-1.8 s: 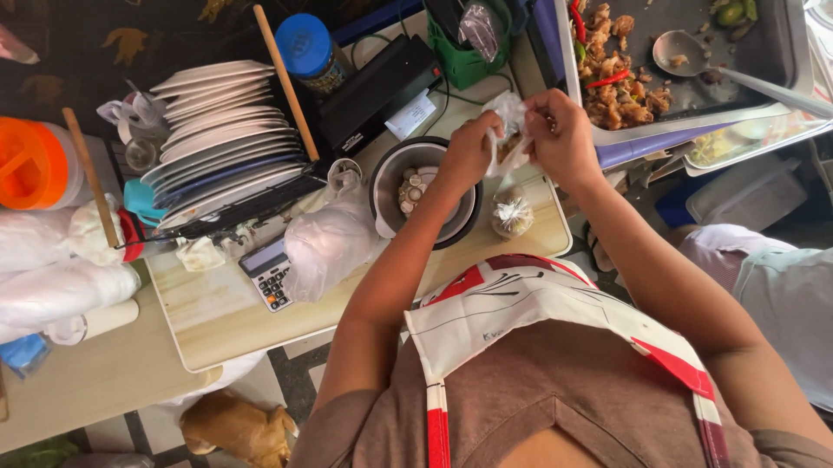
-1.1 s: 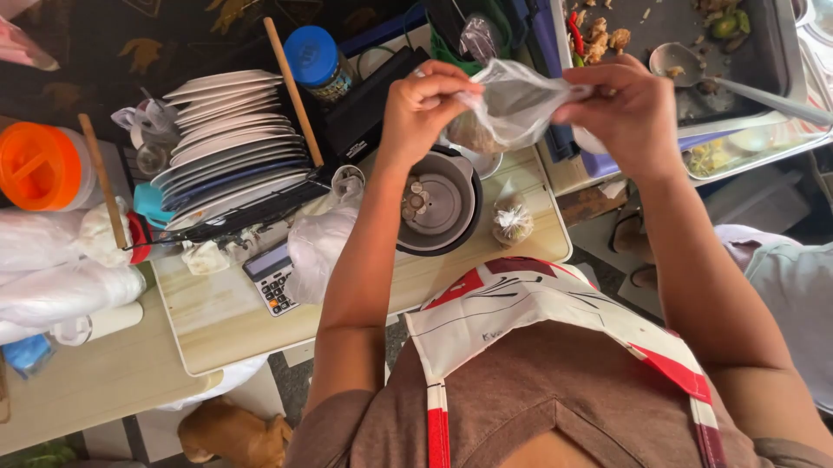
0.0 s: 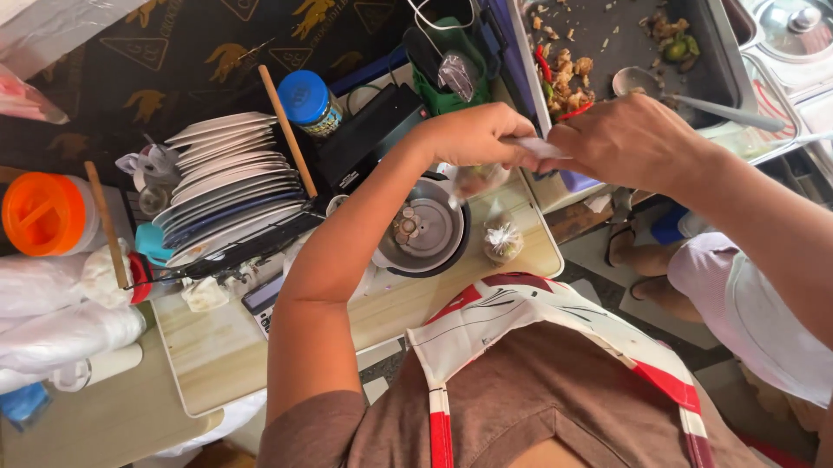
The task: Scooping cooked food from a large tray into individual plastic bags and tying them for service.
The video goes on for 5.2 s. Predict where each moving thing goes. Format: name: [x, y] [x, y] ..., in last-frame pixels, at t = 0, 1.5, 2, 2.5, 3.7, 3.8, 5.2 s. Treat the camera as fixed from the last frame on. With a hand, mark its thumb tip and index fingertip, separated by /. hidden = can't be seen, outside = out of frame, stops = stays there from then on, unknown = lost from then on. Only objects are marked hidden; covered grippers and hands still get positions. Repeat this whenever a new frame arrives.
clear plastic food bag: [492, 169] [526, 231] [511, 224] [514, 209] hidden hidden hidden
clear plastic food bag: hidden hidden hidden hidden [451, 185] [452, 186] [506, 211]
small white bowl: [464, 171] [464, 171] [464, 171] [464, 171] hidden hidden [424, 223]
left hand: [537, 162]/[537, 165] [527, 213]/[526, 209] [524, 210]/[518, 208] [508, 207]/[504, 196] [445, 211]/[420, 162] [425, 181]/[423, 165] [400, 227]/[417, 209]
right hand: [547, 169]/[578, 149] [533, 212]/[535, 200] [526, 215]/[529, 210] [535, 194]/[531, 187] [459, 171]/[450, 191] [459, 174]/[443, 192] [464, 193]/[459, 166]

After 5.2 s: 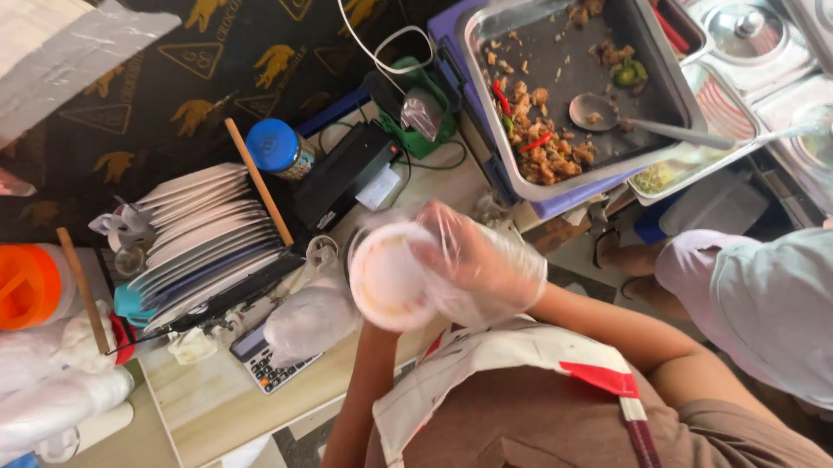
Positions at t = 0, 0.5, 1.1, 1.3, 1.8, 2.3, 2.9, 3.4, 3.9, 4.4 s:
clear plastic food bag: [469, 266] [554, 231] [482, 138] [447, 141] [482, 180] [496, 181] [521, 111] [531, 92] [513, 102] [487, 119]
small white bowl: [394, 276] [553, 237] [479, 130] [446, 135] [483, 176] [497, 181] [523, 114] [536, 90] [515, 100] [490, 117]
metal serving spoon: [642, 126] [642, 126] [642, 126] [629, 125] [596, 49] [581, 132] [610, 74] [601, 33] [633, 55] [592, 145]
left hand: [373, 280]/[388, 259] [526, 195]/[517, 177] [480, 170]/[457, 148] [453, 167]/[438, 145] [451, 177]/[481, 152] [456, 187]/[487, 166] [502, 94]/[503, 86] [498, 85]/[531, 79] [480, 100]/[521, 80] [464, 117]/[487, 102]
right hand: [426, 252]/[420, 225] [581, 229]/[568, 200] [517, 265]/[498, 246] [647, 156]/[638, 117] [645, 46]/[628, 37] [605, 115]/[591, 114] [660, 58]/[642, 47] outside/[634, 8] [700, 34]/[671, 35] [620, 132]/[604, 130]

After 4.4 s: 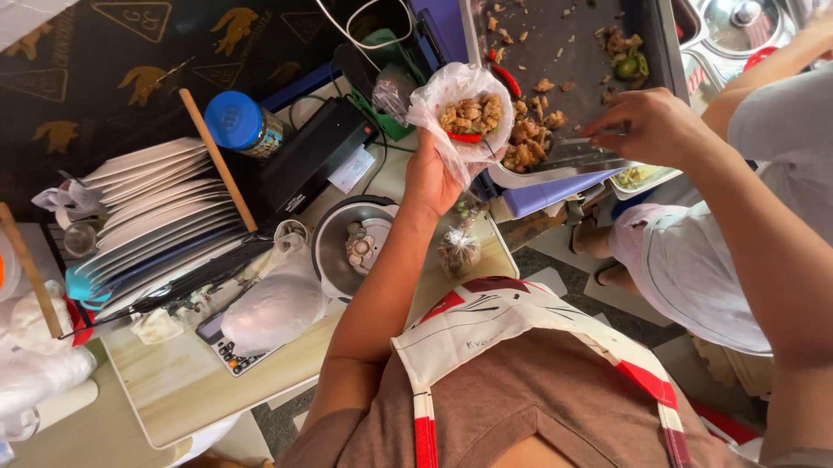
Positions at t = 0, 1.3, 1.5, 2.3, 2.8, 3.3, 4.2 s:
clear plastic food bag: [461, 117] [480, 110] [478, 109] [456, 120] [481, 81] [519, 103] [440, 115]
small white bowl: [466, 112] [486, 106] [484, 105] [462, 118] [487, 77] [526, 101] [447, 112]
metal serving spoon: [573, 140] outside [637, 47] [570, 136] [607, 96] [587, 60] [618, 151]
left hand: [435, 115]/[462, 97] [448, 108]/[483, 93] [437, 105]/[483, 93] [423, 120]/[460, 101] [447, 80]/[479, 59] [471, 79]/[521, 75] [386, 98]/[445, 88]
right hand: [599, 137]/[582, 134] [655, 55]/[651, 15] [644, 108]/[632, 68] [602, 139]/[575, 127] [652, 111]/[638, 91] [681, 69]/[619, 62] [649, 152]/[632, 142]

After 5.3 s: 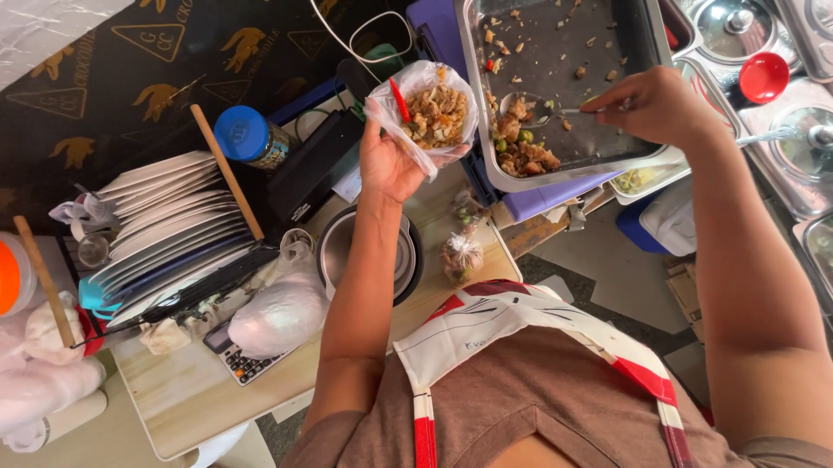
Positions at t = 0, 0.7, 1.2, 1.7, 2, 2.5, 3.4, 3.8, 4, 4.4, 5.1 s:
clear plastic food bag: [424, 114] [473, 104] [414, 118] [434, 105] [475, 108] [472, 122] [421, 149] [440, 150] [439, 150] [448, 138] [461, 140]
small white bowl: [431, 110] [481, 100] [420, 114] [441, 101] [483, 104] [479, 119] [427, 145] [446, 146] [445, 146] [454, 134] [466, 137]
metal serving spoon: [560, 110] [580, 30] [527, 48] [560, 86] [531, 65] [568, 69] [585, 137] [597, 88] [573, 135] [598, 119] [613, 127]
left hand: [371, 101]/[427, 88] [440, 95]/[476, 80] [379, 112]/[413, 95] [400, 101]/[438, 85] [444, 102]/[474, 85] [433, 121]/[465, 100] [389, 148]/[418, 128] [409, 147]/[436, 127] [409, 146]/[436, 127] [422, 136]/[449, 114] [416, 136]/[458, 112]
right hand: [600, 118]/[588, 109] [635, 42]/[605, 34] [568, 48]/[544, 43] [604, 92]/[589, 77] [620, 61]/[559, 76] [631, 84]/[606, 83] [630, 144]/[613, 130] [639, 96]/[618, 87] [612, 129]/[594, 127] [642, 125]/[630, 111] [652, 131]/[638, 119]

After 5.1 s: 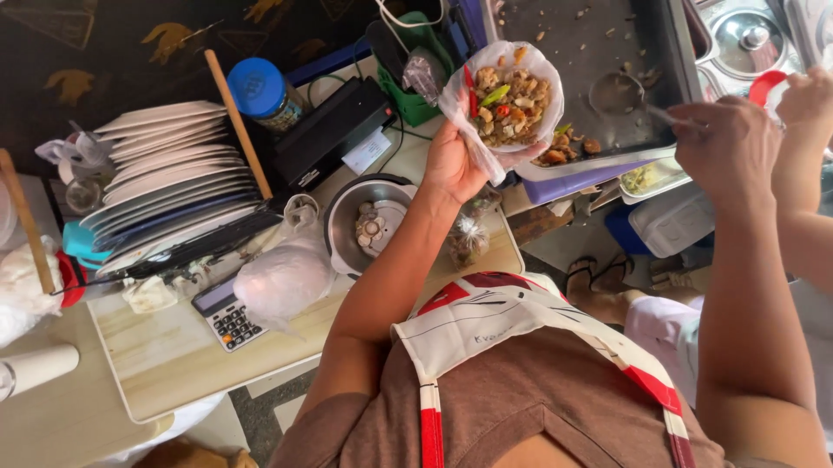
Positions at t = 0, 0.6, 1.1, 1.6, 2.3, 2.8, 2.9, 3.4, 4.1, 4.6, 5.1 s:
clear plastic food bag: [504, 105] [424, 150] [434, 145] [444, 154] [433, 147] [468, 167] [472, 170] [492, 168] [484, 230] [491, 200] [483, 236]
small white bowl: [510, 101] [430, 145] [434, 165] [416, 168] stops
metal serving spoon: [651, 110] [673, 152] stops
left hand: [460, 94]/[502, 77] [380, 157]/[414, 138] [410, 149]/[406, 126] [395, 153]/[417, 151] [437, 92]/[424, 92] [473, 123]/[494, 138] [485, 122]/[508, 116] [504, 176]/[471, 166] [484, 216]/[499, 216] [474, 209]/[470, 206] [485, 236]/[480, 235]
right hand: [688, 118]/[676, 105] [450, 208]/[445, 215] [472, 121]/[475, 126] [458, 154]/[462, 137] [435, 108]/[433, 79] unknown

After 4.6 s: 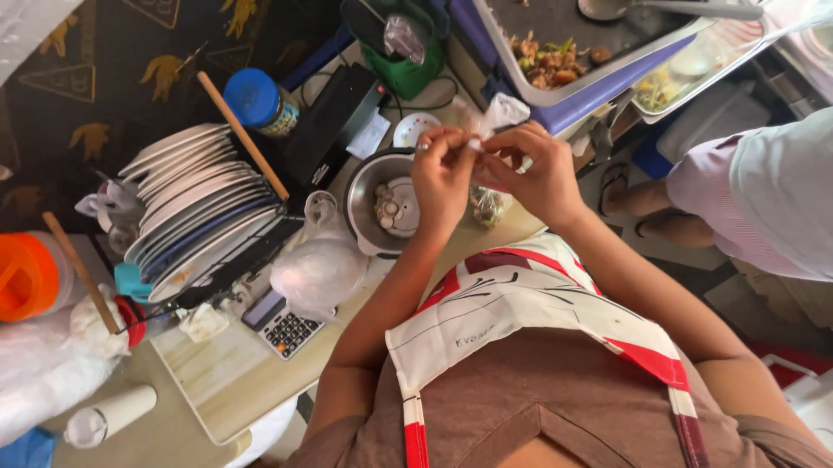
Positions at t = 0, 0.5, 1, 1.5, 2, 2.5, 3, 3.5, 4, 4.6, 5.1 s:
clear plastic food bag: [492, 130] [492, 177] [480, 159] [462, 156] stops
clear plastic food bag: hidden hidden hidden hidden hidden [350, 229] [384, 155] [394, 173] [441, 133] [503, 151] [586, 50]
small white bowl: [416, 133] [416, 133] [416, 133] [416, 133] [416, 133] [416, 133] [416, 133] [416, 133] [411, 148] [463, 195] [617, 41]
left hand: [477, 144]/[472, 143] [494, 168]/[489, 168] [478, 153]/[473, 148] [428, 150]/[392, 123] [278, 317]/[240, 296] [375, 189]/[351, 150] [327, 166]/[327, 165] [433, 189]/[426, 177] [373, 247]/[349, 231] [472, 152]/[472, 146] [491, 57]/[450, 28]
right hand: [486, 159]/[486, 145] [494, 172]/[496, 160] [488, 149]/[491, 150] [487, 137]/[493, 137] [429, 163]/[425, 152] [365, 231]/[347, 188] [394, 124]/[387, 136] [389, 164]/[381, 165] [423, 125]/[421, 123] [464, 121]/[462, 97] [654, 18]/outside

